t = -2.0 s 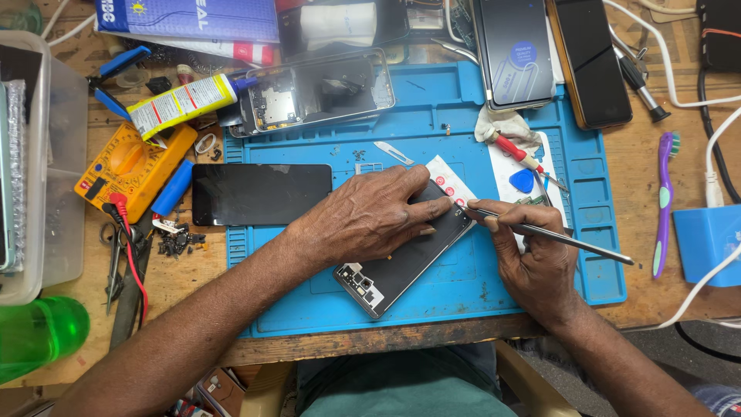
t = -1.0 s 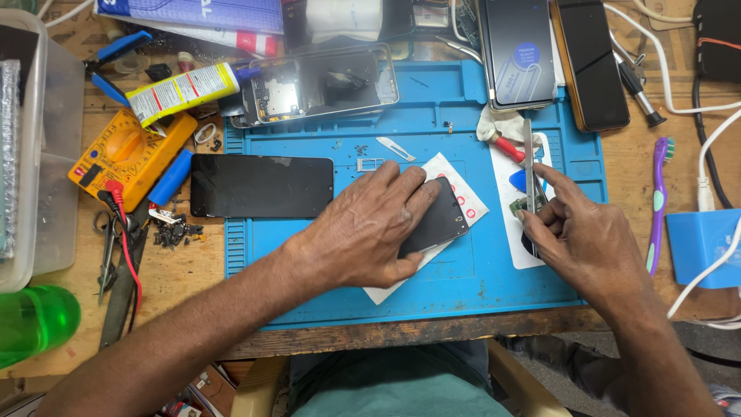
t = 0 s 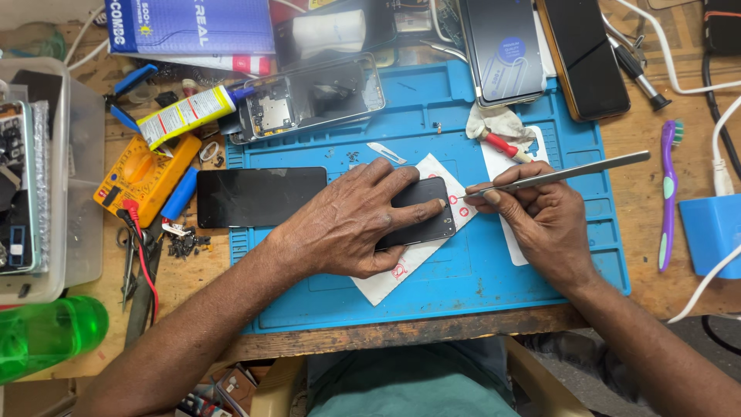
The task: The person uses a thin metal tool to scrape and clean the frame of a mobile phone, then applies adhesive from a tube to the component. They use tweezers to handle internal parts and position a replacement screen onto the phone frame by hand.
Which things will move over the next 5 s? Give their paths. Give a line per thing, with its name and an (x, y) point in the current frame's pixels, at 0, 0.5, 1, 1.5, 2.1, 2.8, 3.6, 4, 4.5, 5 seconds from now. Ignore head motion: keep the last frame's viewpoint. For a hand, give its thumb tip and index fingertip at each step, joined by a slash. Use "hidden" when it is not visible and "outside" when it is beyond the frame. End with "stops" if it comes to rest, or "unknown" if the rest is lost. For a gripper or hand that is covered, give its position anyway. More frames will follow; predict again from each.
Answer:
thin metal scalpel tool: (553, 176) (548, 187) (546, 188) (545, 187) (545, 188) (547, 190) (525, 213) (533, 201) (543, 180) (543, 177)
right hand: (493, 195)/(495, 184) (484, 203)/(488, 190) (486, 204)/(490, 192) (484, 205)/(488, 191) (483, 205)/(486, 190) (483, 206)/(488, 191) (465, 211)/(472, 196) (470, 203)/(479, 191) (478, 194)/(485, 182) (481, 189)/(488, 179)

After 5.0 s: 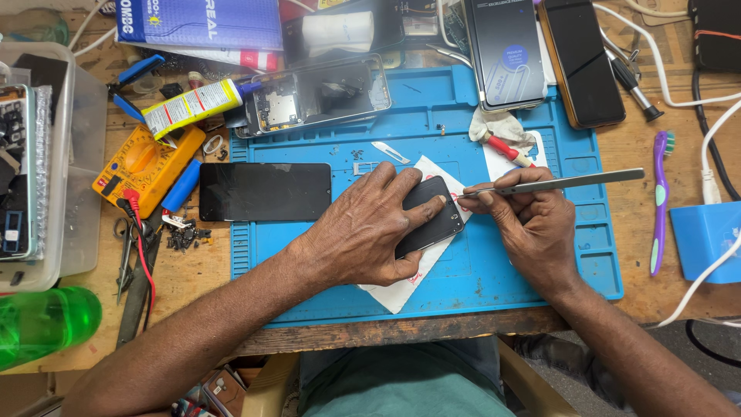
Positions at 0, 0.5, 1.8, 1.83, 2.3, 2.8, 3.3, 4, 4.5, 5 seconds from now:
thin metal scalpel tool: (552, 184) (553, 180) (549, 202) (549, 201) (553, 197) (550, 207) (556, 195) (552, 198) (553, 184) (547, 205)
right hand: (490, 194)/(498, 185) (491, 194)/(499, 183) (481, 207)/(496, 194) (483, 206)/(497, 194) (486, 204)/(502, 192) (483, 211)/(498, 196) (489, 203)/(504, 191) (484, 208)/(500, 194) (496, 197)/(508, 186) (482, 209)/(497, 197)

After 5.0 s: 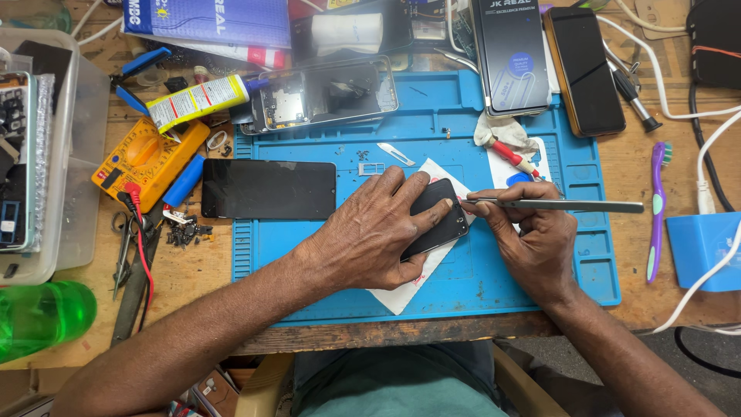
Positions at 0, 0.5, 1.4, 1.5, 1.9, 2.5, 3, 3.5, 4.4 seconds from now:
thin metal scalpel tool: (552, 204) (550, 214) (530, 236) (530, 236) (529, 236) (556, 210) (575, 196) (572, 223) (547, 249)
right hand: (486, 207)/(503, 195) (485, 208)/(502, 197) (473, 218)/(489, 209) (475, 216)/(490, 206) (473, 217)/(489, 207) (489, 201)/(508, 190) (508, 203)/(520, 193) (498, 214)/(503, 202) (483, 226)/(485, 214)

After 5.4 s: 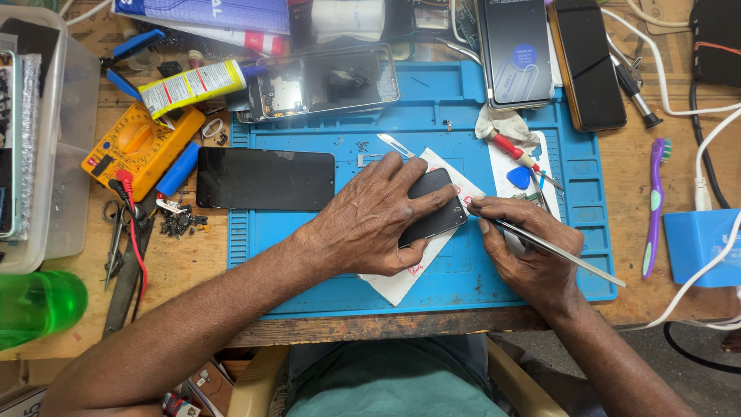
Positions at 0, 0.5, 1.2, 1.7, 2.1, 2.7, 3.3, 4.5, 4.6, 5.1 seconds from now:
thin metal scalpel tool: (546, 246) (564, 232) (587, 185) (554, 164) (501, 172) (482, 149) stops
left hand: (422, 246)/(450, 191) (421, 245)/(450, 192) (415, 244)/(444, 181) (418, 251)/(447, 205) (415, 252)/(454, 205) (418, 255)/(453, 212) (417, 255)/(453, 210) (415, 254)/(451, 202) stops
right hand: (482, 223)/(484, 211) (497, 214)/(504, 198) (521, 198)/(546, 159) (527, 205)/(530, 172) (496, 200)/(494, 189) (453, 195)/(465, 207) (454, 193)/(467, 205) (454, 198)/(471, 209) stops

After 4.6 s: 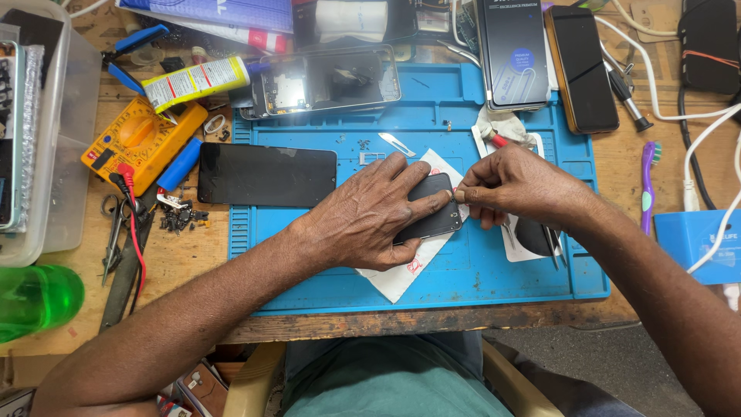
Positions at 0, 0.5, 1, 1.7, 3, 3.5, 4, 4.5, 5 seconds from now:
crumpled white cloth: (502, 125) (502, 125) (502, 125) (502, 125) (571, 122) (486, 206) (469, 199) (480, 210) (478, 222)
left hand: (415, 247)/(450, 196) (415, 247)/(448, 196) (417, 247)/(449, 196) (417, 244)/(441, 189) (415, 242)/(431, 182) (416, 242)/(453, 188) (416, 243)/(452, 191) (417, 242)/(453, 191) (420, 244)/(446, 195)
right hand: (451, 194)/(467, 206) (453, 197)/(464, 207) (454, 202)/(466, 212) (488, 229)/(470, 207) (606, 106)/(606, 106) (490, 220)/(489, 193) (469, 232)/(460, 214) (489, 215)/(484, 205) (466, 200)/(471, 198)

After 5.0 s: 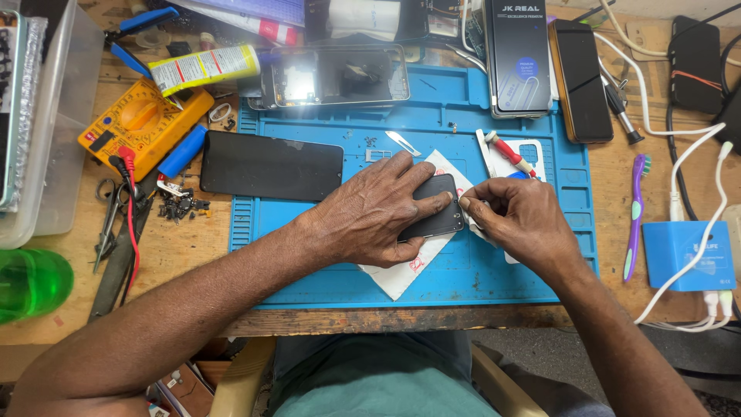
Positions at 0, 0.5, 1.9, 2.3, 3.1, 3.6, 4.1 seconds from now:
crumpled white cloth: (476, 225) (478, 220) (487, 196) (501, 174) stops
left hand: (419, 244)/(447, 197) (418, 245)/(446, 196) (418, 246)/(446, 197) (418, 247)/(447, 195) (417, 245)/(450, 193) (415, 243)/(441, 183) (414, 243)/(439, 184)
right hand: (465, 203)/(469, 201) (462, 196)/(470, 198) (495, 190)/(486, 172) (481, 231)/(462, 209) (477, 236)/(461, 211) (482, 223)/(473, 201) (478, 230)/(463, 208)

